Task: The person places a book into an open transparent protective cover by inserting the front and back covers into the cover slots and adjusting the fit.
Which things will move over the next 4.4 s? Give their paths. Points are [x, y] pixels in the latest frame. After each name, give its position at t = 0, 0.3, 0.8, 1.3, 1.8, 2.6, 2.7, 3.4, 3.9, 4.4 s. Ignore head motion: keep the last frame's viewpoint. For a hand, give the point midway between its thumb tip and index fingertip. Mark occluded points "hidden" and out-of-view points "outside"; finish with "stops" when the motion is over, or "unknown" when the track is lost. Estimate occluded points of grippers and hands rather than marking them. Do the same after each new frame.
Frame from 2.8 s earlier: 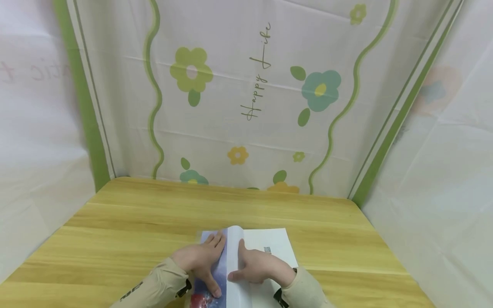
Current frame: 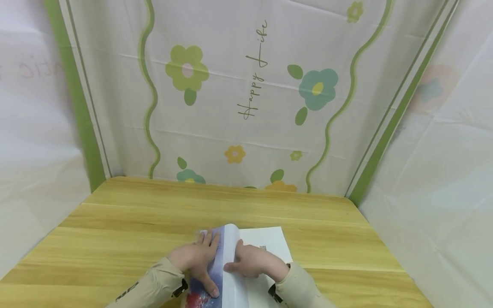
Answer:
right hand: [232, 256] [232, 257] [233, 251] [232, 251] [232, 243] [231, 246] [231, 247] [229, 246] [232, 253] [235, 251]

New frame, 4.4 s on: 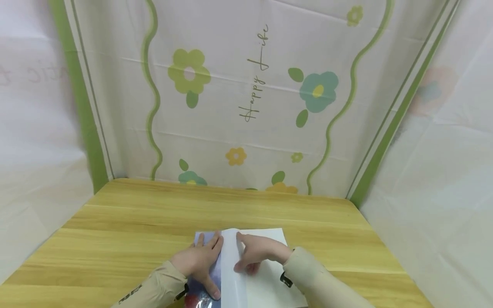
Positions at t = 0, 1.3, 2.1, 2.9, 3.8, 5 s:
transparent protective book cover: [197, 293] [198, 292] [198, 291] [198, 292] [301, 295] [301, 295]
left hand: [220, 267] [220, 267] [220, 268] [219, 269] [227, 254] [255, 232]
right hand: [236, 253] [265, 242] [273, 235] [273, 247] [266, 252] [255, 251]

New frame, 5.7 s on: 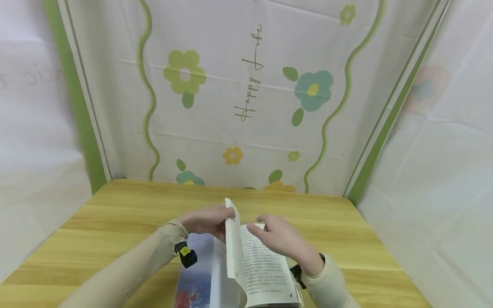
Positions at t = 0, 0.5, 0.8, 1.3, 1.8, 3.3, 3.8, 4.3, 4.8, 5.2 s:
book with blue cover: [237, 265] [236, 261] [236, 259] [232, 263] [227, 262] [229, 261] [226, 261] [229, 261] [229, 262] [224, 262]
left hand: [236, 224] [226, 220] [227, 225] [229, 227] [211, 230] [189, 245] [187, 238] [227, 233] [234, 237] [233, 240]
right hand: [249, 231] [257, 230] [245, 235] [226, 255] [212, 250] [269, 227] [262, 228] [257, 234] [257, 240] [251, 244]

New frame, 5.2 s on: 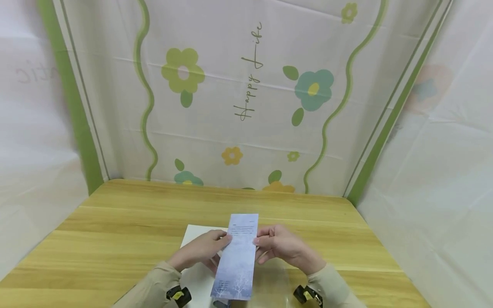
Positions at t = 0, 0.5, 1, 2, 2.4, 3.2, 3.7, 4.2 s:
left hand: [232, 242] [231, 244] [227, 248] [234, 256] stops
right hand: [251, 247] [248, 251] [244, 252] [242, 254] [247, 255] [259, 260] [258, 274] [258, 273]

